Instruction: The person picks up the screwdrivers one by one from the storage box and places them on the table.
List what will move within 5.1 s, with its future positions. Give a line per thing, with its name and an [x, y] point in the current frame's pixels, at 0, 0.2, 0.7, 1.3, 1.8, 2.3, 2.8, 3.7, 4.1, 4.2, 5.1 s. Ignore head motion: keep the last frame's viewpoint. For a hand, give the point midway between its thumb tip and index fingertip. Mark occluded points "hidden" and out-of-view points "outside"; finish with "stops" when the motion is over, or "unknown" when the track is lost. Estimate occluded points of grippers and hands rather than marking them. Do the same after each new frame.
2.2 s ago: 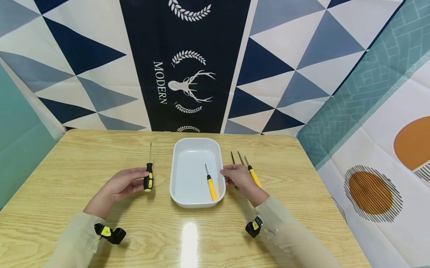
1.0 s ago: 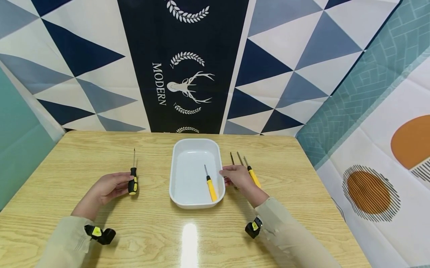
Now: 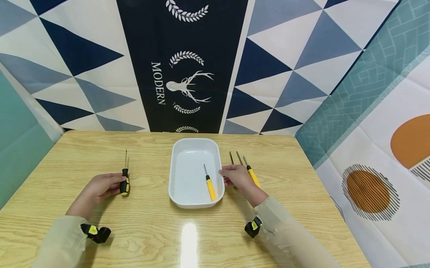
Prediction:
left hand: [132, 177] [131, 177] [129, 177] [128, 178] [127, 179] [126, 178] [123, 174] [134, 164] [143, 163] [145, 164] [161, 165]

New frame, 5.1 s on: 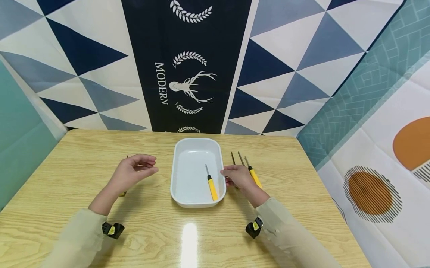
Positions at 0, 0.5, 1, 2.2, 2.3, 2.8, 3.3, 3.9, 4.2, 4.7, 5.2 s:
left hand: [164, 164] [172, 166] [180, 167] [196, 170] [196, 170] [200, 172] [203, 173] [209, 175] [212, 175] [215, 177] [215, 177]

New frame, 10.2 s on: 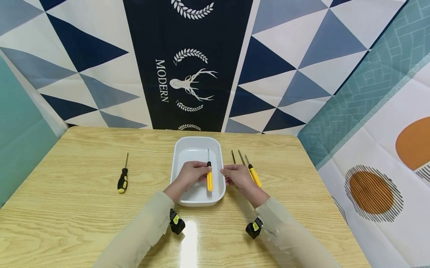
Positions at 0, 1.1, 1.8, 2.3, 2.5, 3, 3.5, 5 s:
yellow-handled screwdriver: [210, 171] [209, 169] [202, 167] [192, 165] [186, 164] [175, 164] [170, 164] [156, 173]
left hand: [217, 167] [217, 165] [209, 164] [199, 161] [193, 160] [182, 159] [176, 159] [163, 168]

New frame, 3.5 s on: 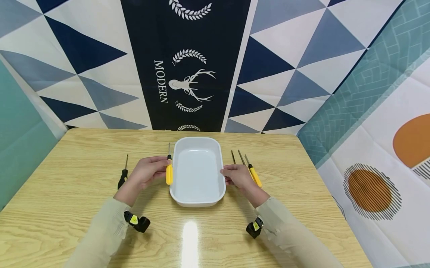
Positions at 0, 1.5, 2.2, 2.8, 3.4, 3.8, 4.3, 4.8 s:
yellow-handled screwdriver: [169, 165] [156, 173] [150, 173] stops
left hand: [175, 160] [162, 169] [157, 169] stops

